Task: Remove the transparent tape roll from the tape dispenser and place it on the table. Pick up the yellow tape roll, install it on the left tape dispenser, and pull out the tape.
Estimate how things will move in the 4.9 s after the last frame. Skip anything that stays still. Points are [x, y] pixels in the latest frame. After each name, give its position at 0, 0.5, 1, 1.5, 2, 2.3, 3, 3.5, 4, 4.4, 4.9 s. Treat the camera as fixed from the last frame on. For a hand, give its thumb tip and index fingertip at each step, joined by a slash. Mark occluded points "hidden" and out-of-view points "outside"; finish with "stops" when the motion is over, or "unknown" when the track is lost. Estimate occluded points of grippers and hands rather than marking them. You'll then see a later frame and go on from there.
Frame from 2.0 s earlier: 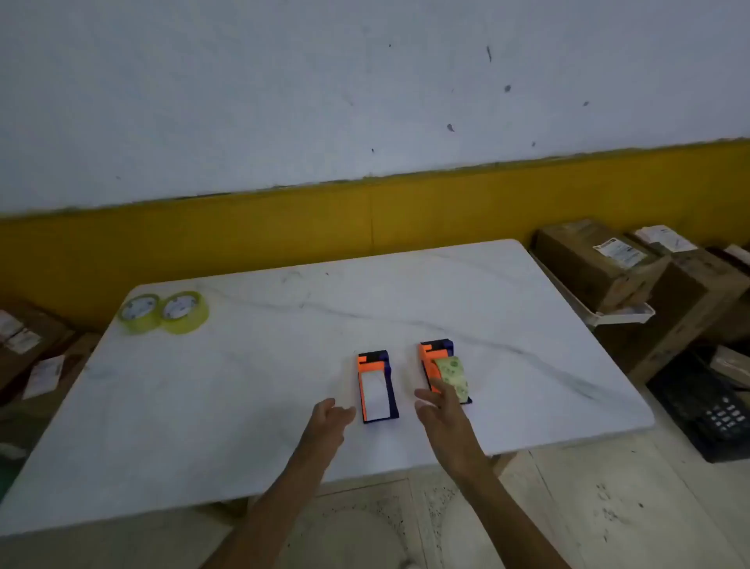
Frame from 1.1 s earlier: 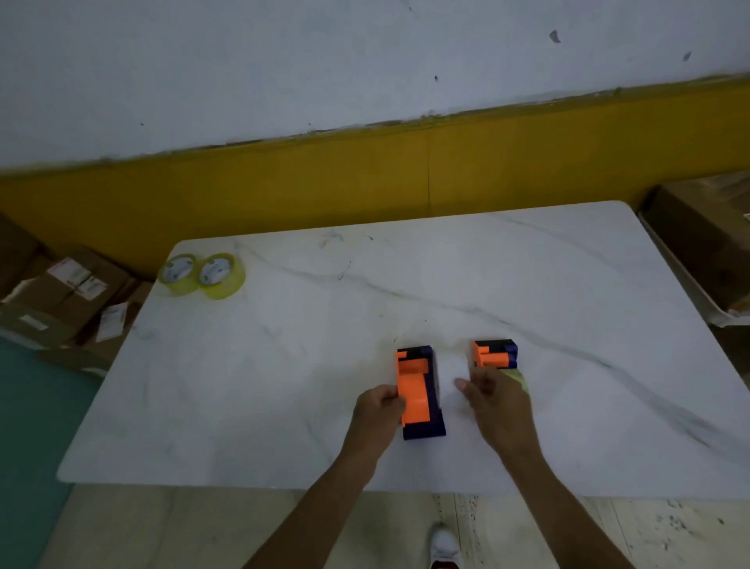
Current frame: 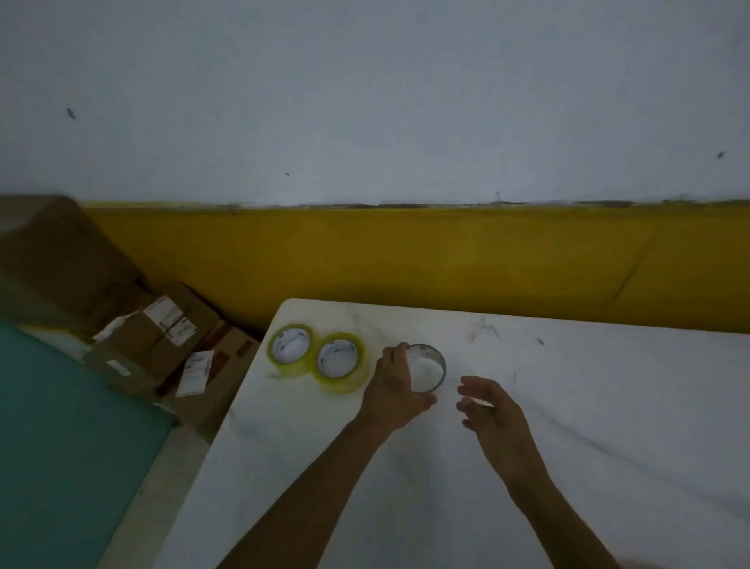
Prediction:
transparent tape roll with white core: [422, 371] [437, 382] stops
yellow tape roll: [340, 361] [340, 360] [454, 466] outside outside outside outside outside outside outside outside
left hand: [438, 397]/[404, 344] [333, 397]/[339, 378] [456, 461]/[460, 451] outside outside outside outside outside outside outside outside
right hand: [464, 399]/[458, 383] [435, 384]/[424, 377] [478, 481]/[482, 413] outside outside outside outside outside outside outside/[749, 497] outside

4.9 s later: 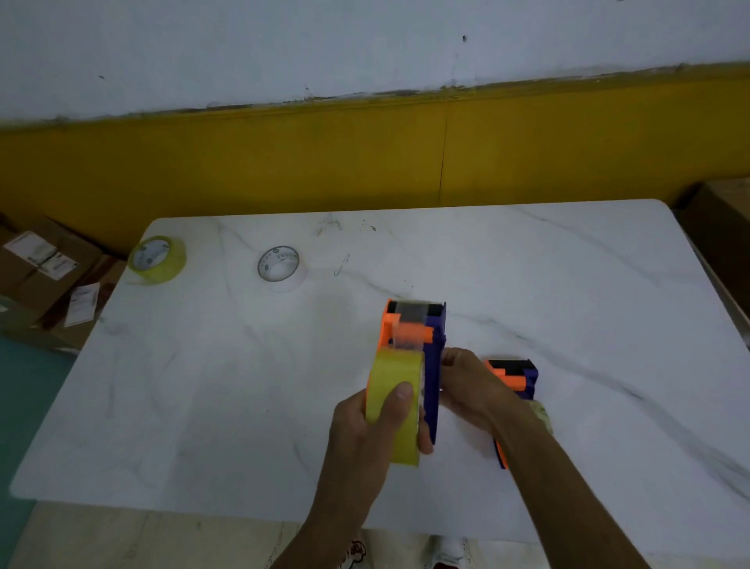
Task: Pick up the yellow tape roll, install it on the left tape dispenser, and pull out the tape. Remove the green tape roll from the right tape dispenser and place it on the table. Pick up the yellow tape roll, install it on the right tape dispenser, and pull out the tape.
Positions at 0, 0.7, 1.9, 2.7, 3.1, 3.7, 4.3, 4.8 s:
green patterned tape roll: [539, 418] [539, 418] [534, 429] [660, 400] [513, 322] [216, 278] [201, 260] [201, 260]
yellow tape roll: [395, 405] [422, 408] [418, 414] stops
yellow tape roll: [157, 258] [157, 258] [157, 258] [157, 258] [157, 258] [157, 258] [155, 256] [230, 264]
orange and blue tape dispenser: [410, 370] [422, 393] [428, 398] stops
orange and blue tape dispenser: [514, 400] [514, 400] [503, 390] [488, 388] [494, 388] stops
left hand: [409, 380]/[421, 415] [427, 365]/[430, 407] [520, 418]/[533, 416] [533, 410]/[538, 408] [560, 383]/[480, 307] [231, 288]/[199, 275] [165, 280]/[162, 268] [217, 226]/[242, 244]
right hand: [420, 375]/[406, 376] [434, 419]/[431, 448] [550, 428]/[558, 417] [703, 399]/[698, 396] [573, 320]/[554, 327] [267, 276]/[259, 277] [203, 248]/[208, 256] [215, 281]/[223, 228]

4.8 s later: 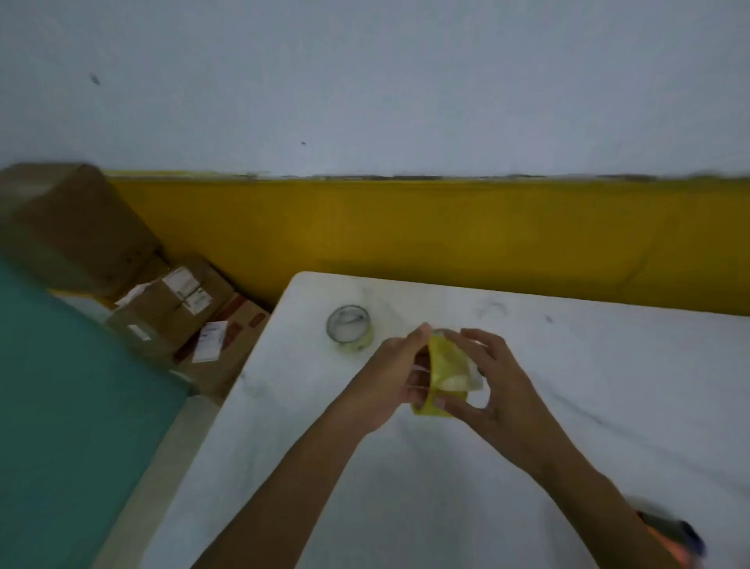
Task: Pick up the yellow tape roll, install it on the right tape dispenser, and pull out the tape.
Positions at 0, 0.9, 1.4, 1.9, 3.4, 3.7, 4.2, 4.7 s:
yellow tape roll: [442, 374] outside outside outside outside outside outside outside
orange and blue tape dispenser: [676, 544] [692, 562] outside outside outside outside outside outside
left hand: [430, 325]/[450, 347] outside outside outside outside outside outside outside
right hand: [433, 400]/[442, 331] outside outside outside outside outside outside outside

